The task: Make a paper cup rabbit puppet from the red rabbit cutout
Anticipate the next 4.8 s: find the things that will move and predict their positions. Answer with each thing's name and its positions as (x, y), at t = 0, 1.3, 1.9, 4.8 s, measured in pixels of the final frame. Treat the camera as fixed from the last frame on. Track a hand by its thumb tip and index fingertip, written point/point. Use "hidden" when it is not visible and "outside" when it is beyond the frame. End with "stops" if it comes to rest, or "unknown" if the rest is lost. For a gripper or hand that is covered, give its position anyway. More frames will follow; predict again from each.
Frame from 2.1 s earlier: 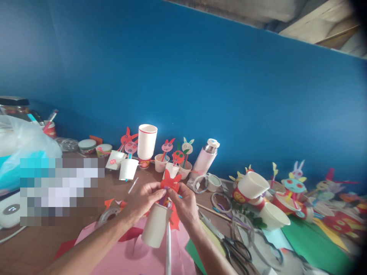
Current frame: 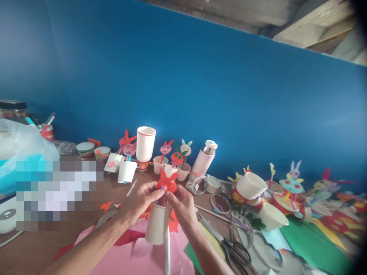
white paper cup with straws and red rabbit cutout: (158, 221) hidden outside hidden
right hand: (166, 191)/(164, 193) (192, 211)/(189, 216) (174, 228)/(172, 236) (107, 230)/(105, 222)

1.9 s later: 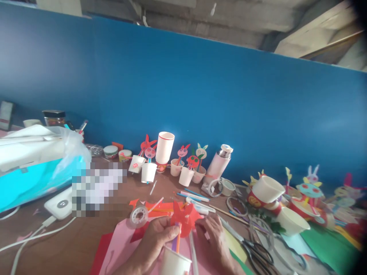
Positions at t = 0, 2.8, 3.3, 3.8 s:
white paper cup with straws and red rabbit cutout: (175, 261) hidden (157, 234) (161, 222)
small clear tape roll: (139, 216) (137, 216) (178, 188) (187, 187)
right hand: (198, 225)/(196, 232) (137, 224)/(136, 216) (184, 188)/(178, 189) (192, 194)/(189, 191)

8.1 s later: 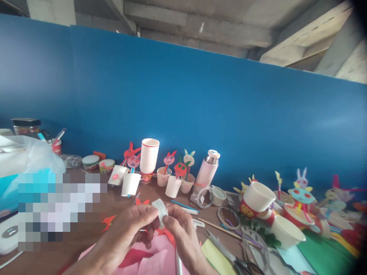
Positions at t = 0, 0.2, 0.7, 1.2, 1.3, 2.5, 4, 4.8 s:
small clear tape roll: (160, 212) (160, 212) (153, 217) (154, 217) (154, 217) (155, 221) (157, 221) (158, 214)
left hand: (158, 207)/(157, 225) (159, 208)/(157, 204) (157, 208)/(157, 206) (160, 209)/(157, 210) (159, 210)/(156, 209) (155, 214)/(157, 209) (156, 214)/(156, 210) (154, 211)/(157, 196)
right hand: (163, 215)/(161, 223) (168, 206)/(164, 220) (159, 222)/(152, 230) unknown

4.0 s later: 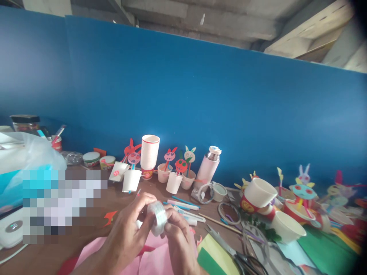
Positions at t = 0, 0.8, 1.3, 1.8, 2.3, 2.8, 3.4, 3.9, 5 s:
small clear tape roll: (157, 217) (158, 210) (163, 204) (159, 208) (157, 212) (155, 214) (156, 209) (152, 215) (167, 204)
left hand: (156, 210)/(157, 206) (155, 207)/(158, 192) (151, 209)/(158, 209) (150, 208)/(158, 207) (147, 209)/(156, 212) (152, 199)/(153, 206) (154, 209)/(160, 207) (151, 193)/(149, 204) (147, 194)/(153, 192)
right hand: (164, 227)/(159, 233) (161, 220)/(156, 221) (163, 215)/(161, 219) (163, 221)/(158, 222) (159, 222)/(156, 226) (159, 224)/(156, 227) (159, 220)/(156, 224) (159, 225)/(153, 228) (175, 207)/(171, 208)

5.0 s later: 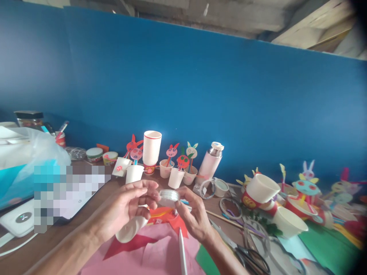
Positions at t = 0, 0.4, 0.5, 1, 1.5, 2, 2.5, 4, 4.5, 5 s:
small clear tape roll: (169, 198) (169, 198) (169, 199) (169, 205) (172, 205) (170, 208) (169, 205) (161, 190) stops
black-handled scissors: (239, 251) (239, 251) (239, 251) (239, 251) (239, 251) (239, 251) (239, 251) hidden hidden (182, 238)
left hand: (150, 188)/(155, 186) (146, 184)/(159, 189) (148, 183)/(159, 191) (159, 197)/(160, 200) (159, 202)/(149, 214) (158, 203)/(152, 218) (157, 197)/(151, 209) (150, 192)/(144, 207) (147, 193)/(144, 209) (150, 193)/(148, 209)
right hand: (177, 201)/(173, 203) (179, 203)/(177, 204) (178, 204)/(176, 204) (178, 212)/(172, 208) (182, 209)/(177, 207) (181, 206)/(175, 210) (179, 197)/(168, 198) unknown

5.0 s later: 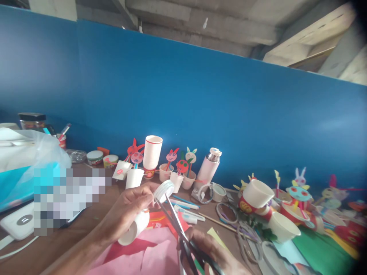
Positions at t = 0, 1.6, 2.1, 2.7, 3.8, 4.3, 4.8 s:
small clear tape roll: (164, 191) (168, 205) (168, 205) (167, 205) (189, 223) hidden hidden
black-handled scissors: (183, 239) (199, 215) (219, 242) (223, 245) stops
left hand: (155, 195)/(152, 211) (164, 204)/(162, 218) (158, 199)/(156, 203) (157, 197)/(160, 201) (154, 192)/(149, 202) (156, 194)/(156, 204) (158, 199)/(154, 212)
right hand: (202, 270)/(183, 251) (202, 239)/(192, 219) (230, 256)/(221, 241) (198, 216)/(192, 199) (185, 224)/(179, 214) (163, 201)/(156, 200) (161, 202)/(155, 205)

